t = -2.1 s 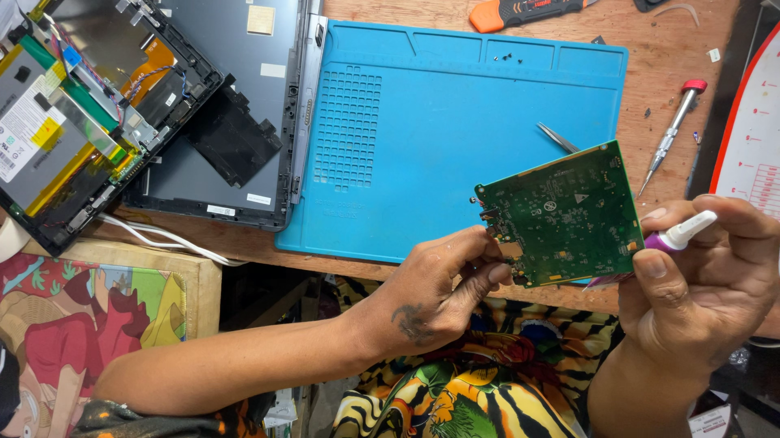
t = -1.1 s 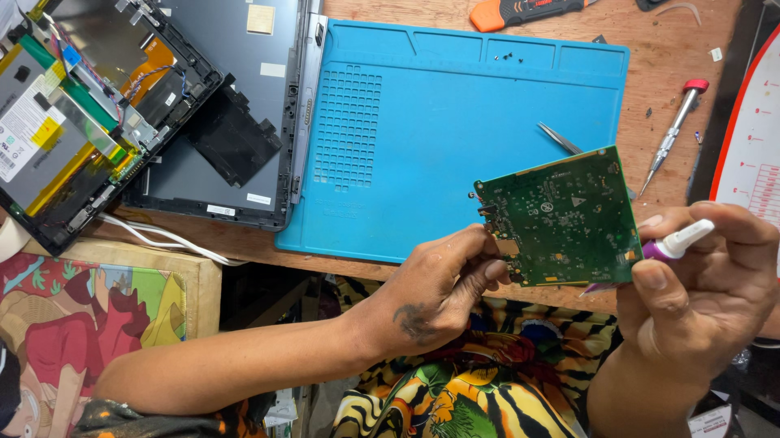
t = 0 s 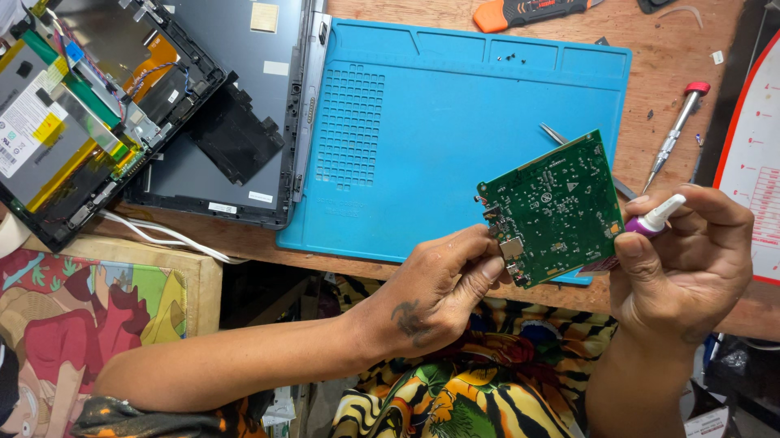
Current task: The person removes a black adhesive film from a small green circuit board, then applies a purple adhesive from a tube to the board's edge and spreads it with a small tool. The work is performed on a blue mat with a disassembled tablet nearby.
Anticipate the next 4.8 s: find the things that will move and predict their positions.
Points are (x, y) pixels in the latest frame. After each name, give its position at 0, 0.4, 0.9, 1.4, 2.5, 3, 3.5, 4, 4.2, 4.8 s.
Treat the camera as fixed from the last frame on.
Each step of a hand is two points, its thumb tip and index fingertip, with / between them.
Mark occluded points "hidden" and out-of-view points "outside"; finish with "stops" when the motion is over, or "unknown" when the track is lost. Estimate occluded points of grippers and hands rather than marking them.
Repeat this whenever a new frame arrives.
small green circuit board: (552, 212) (551, 210) (541, 200) (533, 196) (478, 181) (475, 195) (489, 182) stops
purple adhesive tube: (633, 231) (632, 229) (621, 224) (609, 219) (580, 207) stops
left hand: (500, 263)/(500, 267) (498, 259)/(498, 266) (487, 227)/(483, 236) (488, 223)/(485, 224) (442, 175)/(412, 210) (448, 205)/(441, 173) (469, 218)/(460, 171) (474, 208)/(459, 158) (470, 206)/(455, 156) (474, 203)/(455, 150)
right hand: (623, 238)/(679, 213) (626, 236)/(681, 207) (613, 225)/(666, 197) (601, 217)/(644, 187) (627, 178)/(654, 148) (635, 125)/(662, 85) (668, 186)/(702, 147) (698, 217)/(749, 165) (686, 219)/(753, 160) unknown

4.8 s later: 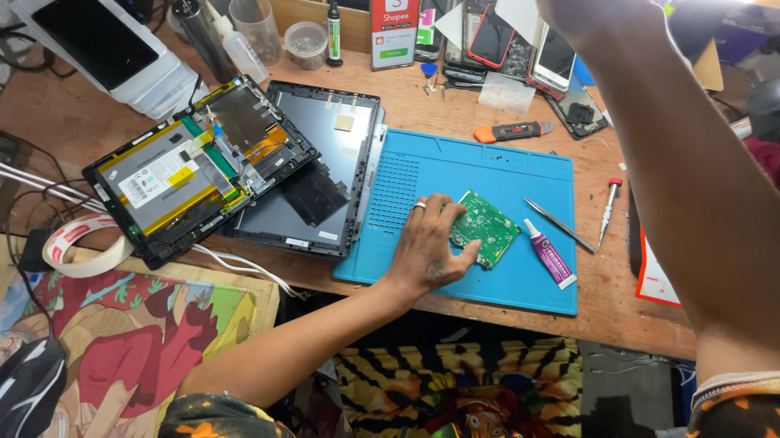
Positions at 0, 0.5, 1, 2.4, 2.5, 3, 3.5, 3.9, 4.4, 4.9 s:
silver craft knife: hidden hidden (613, 172) (543, 284) (547, 288) (535, 296) (531, 295) (519, 298) stops
left hand: (474, 245)/(459, 212) (462, 232)/(458, 216) (447, 233)/(455, 214) (468, 253)/(456, 203) stops

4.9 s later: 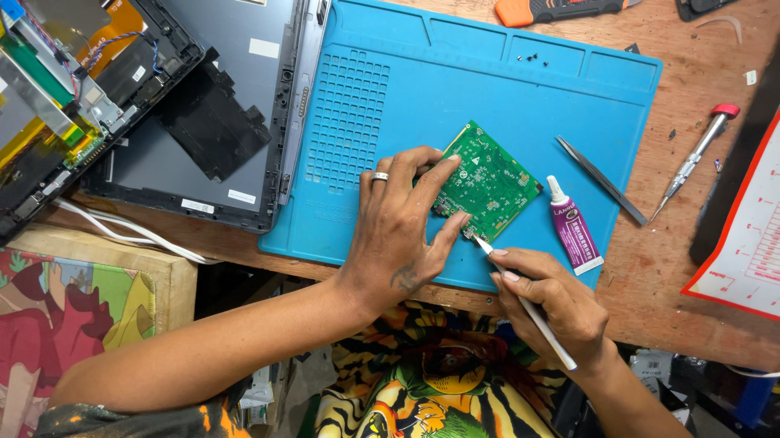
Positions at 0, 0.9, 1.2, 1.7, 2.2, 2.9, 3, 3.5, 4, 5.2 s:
silver craft knife: (524, 301) (525, 300) (526, 300) (550, 301) (567, 281) (554, 254) (554, 253) (554, 252) (548, 255) (555, 244)
left hand: (462, 220)/(452, 158) (462, 218)/(453, 157) (463, 219)/(451, 157) (465, 222)/(453, 148) (461, 216)/(453, 146) (449, 214)/(452, 152) stops
right hand: (492, 277)/(513, 279) (495, 271)/(513, 276) (496, 271)/(516, 278) (512, 271)/(526, 268) (524, 270)/(529, 256) (513, 251)/(513, 237) (514, 250)/(511, 238) (512, 251)/(511, 239) (509, 251)/(507, 239) (509, 247)/(509, 233)

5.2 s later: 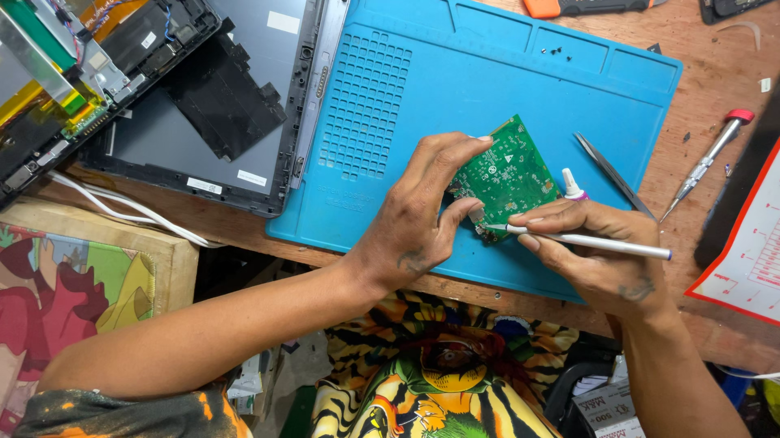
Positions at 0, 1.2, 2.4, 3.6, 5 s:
small green circuit board: (502, 178) (501, 179) (508, 171) (528, 185) (529, 196)
silver craft knife: (578, 240) (571, 247) (611, 259) (643, 249) (650, 249)
left hand: (475, 205)/(487, 136) (474, 201)/(484, 134) (484, 184)/(490, 111) (490, 185)/(499, 120) (496, 197)/(500, 133)
right hand: (529, 241)/(531, 227) (529, 247)/(529, 232) (522, 276)/(593, 218) (530, 267)/(630, 214) (535, 275)/(640, 220)

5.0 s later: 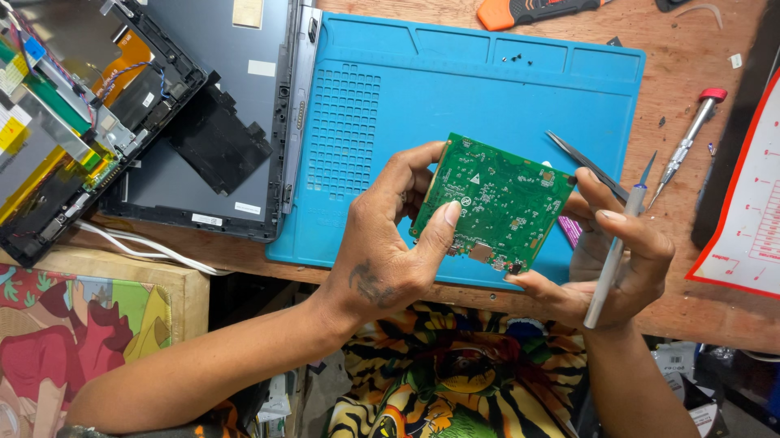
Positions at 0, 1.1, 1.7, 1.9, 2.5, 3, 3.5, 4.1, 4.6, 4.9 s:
small green circuit board: (492, 203) (490, 205) (496, 208) (497, 208) (506, 225) (520, 236) (505, 207) (503, 230) (490, 239) (490, 235)
silver craft knife: (619, 241) (619, 246) (621, 263) (622, 266) (622, 319) (633, 320) (629, 252) (589, 237) (564, 254) (566, 252)
left hand: (456, 210)/(453, 150) (454, 212)/(451, 153) (454, 210)/(454, 154) (453, 211)/(452, 156) (462, 218)/(464, 168) (467, 230)/(472, 195) (460, 219)/(447, 138) (503, 251)/(478, 209) (488, 232)/(464, 224) (488, 227)/(457, 233)
right hand: (516, 277)/(605, 214) (514, 283)/(605, 221) (513, 276)/(602, 239) (513, 275)/(602, 243) (522, 291)/(582, 288) (524, 289)/(592, 287) (522, 284)/(621, 225) (565, 287)/(553, 212) (536, 289)/(523, 241) (540, 279)/(526, 244)

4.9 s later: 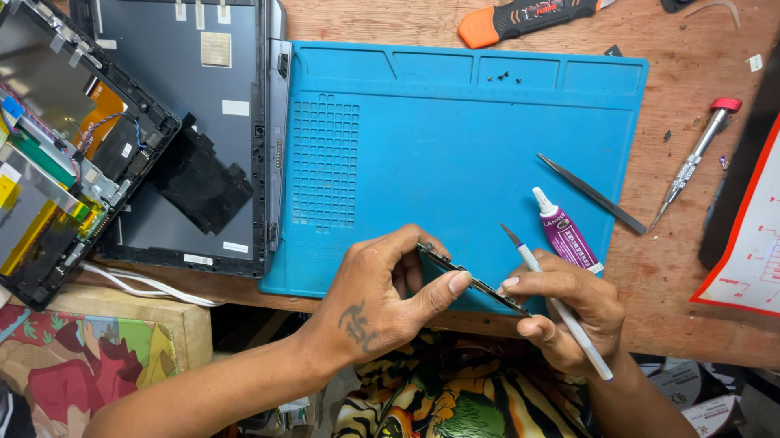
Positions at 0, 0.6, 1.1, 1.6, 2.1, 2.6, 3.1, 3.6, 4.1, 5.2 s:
small green circuit board: (474, 281) (472, 281) (471, 275) (475, 272) (476, 274) (482, 265) (482, 263) (483, 261) (473, 242) (477, 225)
silver craft knife: (556, 301) (556, 302) (557, 296) (564, 292) (566, 290) (575, 282) (575, 283) (576, 283) (580, 279) (591, 277)
left hand: (467, 281)/(441, 277) (468, 287)/(445, 262) (469, 284)/(445, 256) (450, 261)/(421, 291) (452, 259)/(420, 291) (461, 275)/(451, 249) (449, 261)/(452, 245) (450, 261)/(453, 240) (431, 267)/(447, 229) (408, 283)/(442, 219)
right hand: (526, 332)/(515, 286) (521, 333)/(516, 284) (520, 327)/(518, 278) (532, 289)/(524, 274) (534, 289)/(527, 275) (534, 288)/(535, 267) (532, 296)/(535, 269) (531, 294)/(537, 267) (521, 300)/(544, 264) (516, 286)/(562, 251)

